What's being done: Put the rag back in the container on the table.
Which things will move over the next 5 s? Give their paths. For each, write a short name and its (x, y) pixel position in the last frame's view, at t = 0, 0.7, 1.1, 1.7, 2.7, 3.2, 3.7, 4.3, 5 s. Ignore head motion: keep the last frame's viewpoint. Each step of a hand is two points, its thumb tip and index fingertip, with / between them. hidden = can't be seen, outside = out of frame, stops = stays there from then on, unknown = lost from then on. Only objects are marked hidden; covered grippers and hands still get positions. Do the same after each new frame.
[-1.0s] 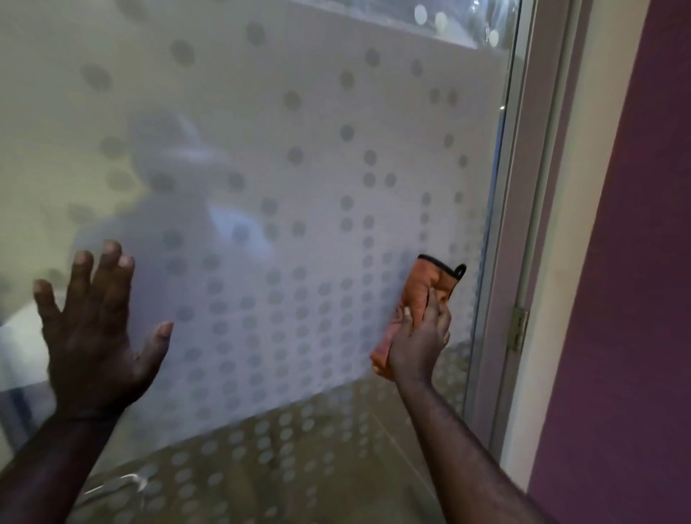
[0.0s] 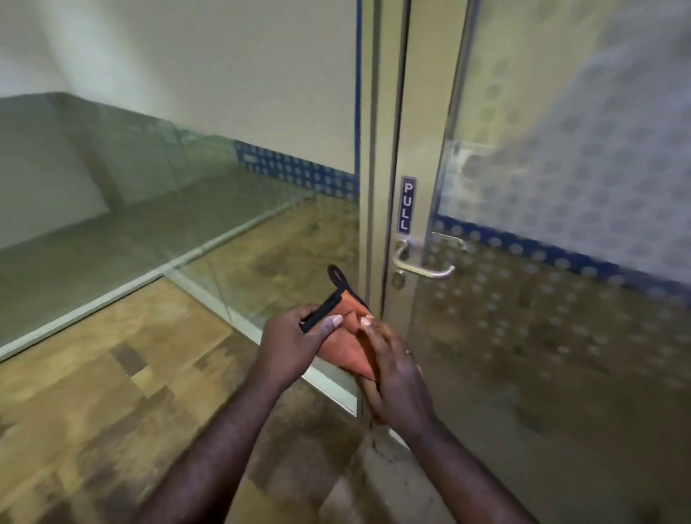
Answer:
orange rag with black trim: (345, 333) outside hidden hidden hidden hidden hidden hidden hidden
left hand: (332, 320)/(329, 320) outside outside unknown
right hand: (350, 374)/(359, 318) outside outside outside outside outside outside outside unknown

